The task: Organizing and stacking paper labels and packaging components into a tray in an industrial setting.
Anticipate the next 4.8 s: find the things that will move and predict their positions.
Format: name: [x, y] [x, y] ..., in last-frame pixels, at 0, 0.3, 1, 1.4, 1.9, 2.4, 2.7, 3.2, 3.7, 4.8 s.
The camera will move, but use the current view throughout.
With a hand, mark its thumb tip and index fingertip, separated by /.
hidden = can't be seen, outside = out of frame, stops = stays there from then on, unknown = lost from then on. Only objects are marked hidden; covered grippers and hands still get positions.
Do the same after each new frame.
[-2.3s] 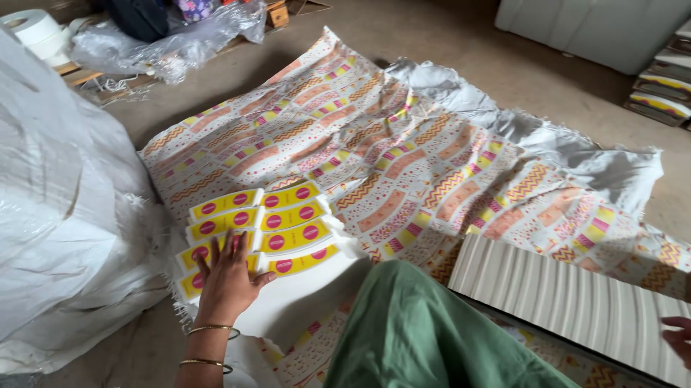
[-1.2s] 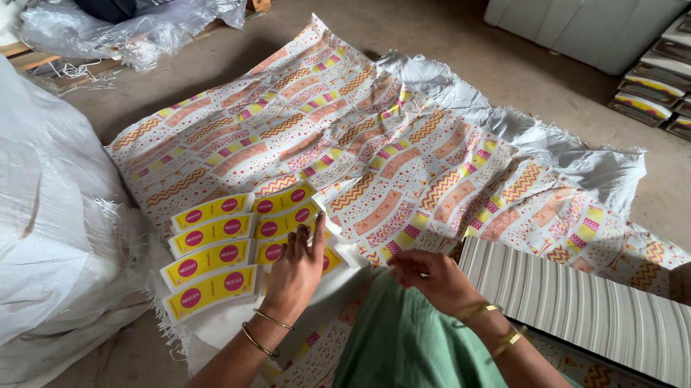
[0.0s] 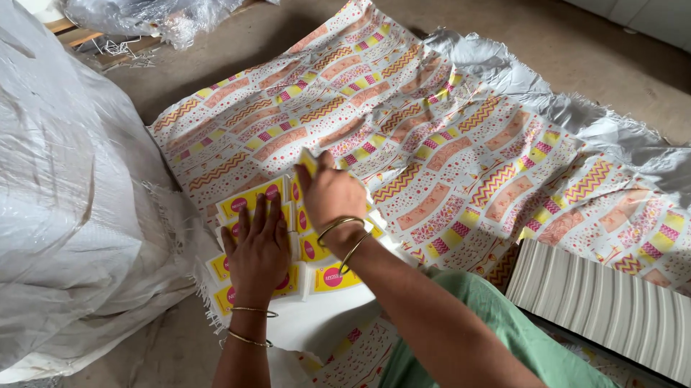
bundle of yellow and pink paper labels: [322, 205] [335, 212] [334, 202] [351, 196] [499, 290] [459, 376] [463, 378] [457, 379] [468, 382] [579, 367]
left hand: [283, 224]/[275, 196] [283, 223]/[277, 199] [283, 222]/[279, 196] [283, 225]/[280, 199] [280, 228]/[277, 195] [430, 330]/[420, 312] [451, 351]/[435, 319] [444, 351]/[420, 317] [459, 372]/[454, 363] [584, 369]/[582, 347]
right hand: [305, 167]/[332, 170] [343, 175]/[355, 189] [335, 160]/[341, 167] [370, 164]/[365, 160] [527, 241]/[518, 222] [470, 323]/[481, 325] [527, 314]/[524, 305] outside outside outside

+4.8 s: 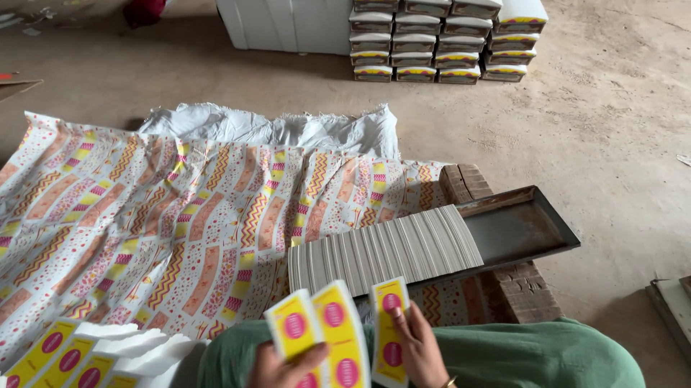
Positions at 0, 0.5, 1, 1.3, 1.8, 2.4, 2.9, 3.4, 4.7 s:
bundle of yellow and pink paper labels: [343, 336] [386, 323] [367, 331] [385, 330] [605, 387] [598, 387] outside outside [605, 382]
left hand: [321, 348]/[321, 327] [371, 322]/[358, 320] [351, 320]/[351, 319] [383, 328]/[371, 313] [537, 378]/[532, 325] outside/[552, 317] [532, 353]/[541, 325] [645, 357]/[633, 305] [558, 305]/[574, 299]
right hand: [399, 311]/[391, 308] [383, 323]/[395, 315] [398, 320]/[386, 312] [411, 320]/[383, 315] outside/[612, 360] outside/[618, 372] outside/[615, 373] outside/[617, 387] outside/[635, 379]

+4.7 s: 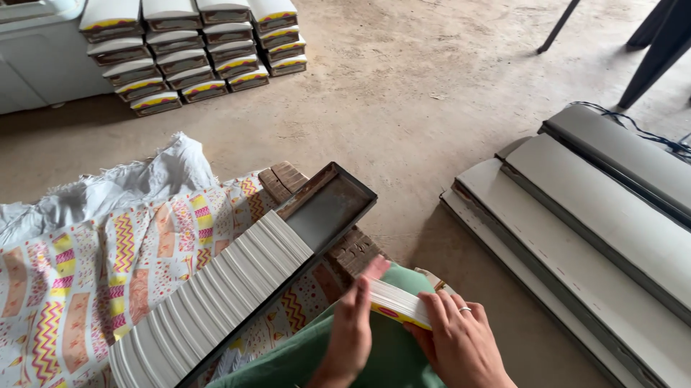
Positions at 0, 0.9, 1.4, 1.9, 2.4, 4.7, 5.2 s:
bundle of yellow and pink paper labels: [406, 306] [426, 315] [387, 323] [287, 215] [290, 224] hidden hidden
left hand: [345, 270]/[364, 254] [428, 313]/[414, 285] [342, 307]/[363, 294] [221, 310]/[212, 291] [253, 300]/[247, 286] unknown
right hand: [411, 327]/[421, 292] [410, 332]/[427, 308] [398, 340]/[394, 305] [291, 218]/[296, 214] [287, 225]/[295, 220] [316, 333]/[316, 320] [510, 156]/[500, 153]

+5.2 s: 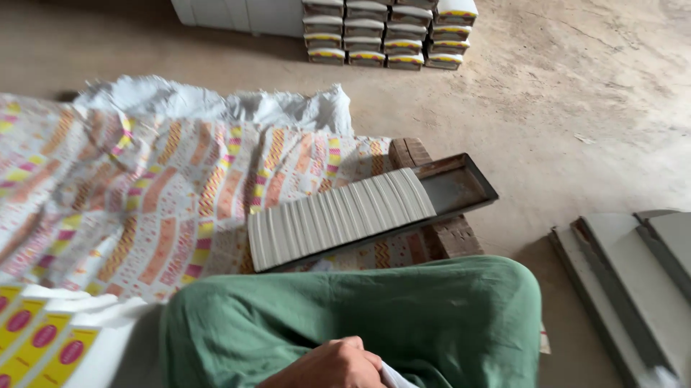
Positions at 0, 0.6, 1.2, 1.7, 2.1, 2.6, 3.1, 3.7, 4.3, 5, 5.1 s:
left hand: outside [408, 274]/[416, 293] [445, 209]/[446, 195] [447, 218]/[444, 199] [439, 202]/[425, 178] [443, 208]/[434, 178] [484, 229]/[482, 224] [409, 230]/[407, 209] [448, 207]/[449, 178] [441, 192]/[430, 163] [440, 193]/[430, 163]
right hand: outside/[688, 193] [662, 154]/[646, 147] [439, 174]/[437, 179] [429, 188]/[427, 189] [431, 189]/[428, 185] [429, 190]/[430, 182] [427, 185]/[431, 181] [441, 166]/[438, 171] [440, 172]/[440, 176] [431, 183]/[429, 179] [429, 189]/[425, 181]

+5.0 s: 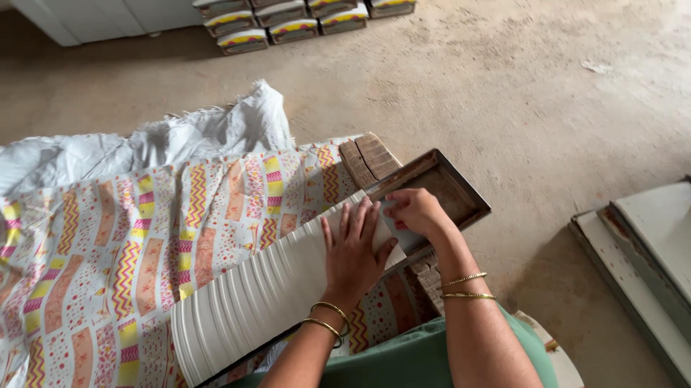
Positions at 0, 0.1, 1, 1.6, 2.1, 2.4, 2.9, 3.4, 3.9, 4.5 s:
left hand: [396, 240]/[374, 200] [394, 243]/[373, 202] outside outside outside outside outside outside outside unknown
right hand: [390, 210]/[387, 201] [388, 219]/[383, 205] [385, 200]/[393, 201] [265, 363]/[254, 347] outside outside outside outside outside outside

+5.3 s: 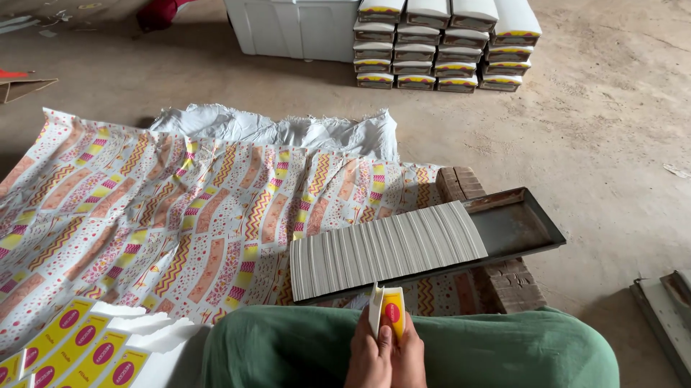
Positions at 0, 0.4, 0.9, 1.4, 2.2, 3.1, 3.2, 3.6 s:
bundle of yellow and pink paper labels: [388, 315] [376, 332] [369, 318] [386, 324] [564, 349] [570, 354] [571, 354] [577, 359]
left hand: [390, 327]/[374, 303] [355, 322]/[356, 325] [327, 318]/[341, 308] [387, 321]/[377, 313] [540, 371]/[530, 313] [524, 339]/[515, 305] [512, 328]/[503, 298] [547, 328]/[533, 290]
right hand: [387, 323]/[385, 314] [396, 309]/[389, 313] [414, 299]/[392, 308] [414, 303]/[386, 310] [566, 371]/[572, 325] [562, 371]/[576, 329] [562, 371]/[575, 329] [564, 373]/[584, 332]

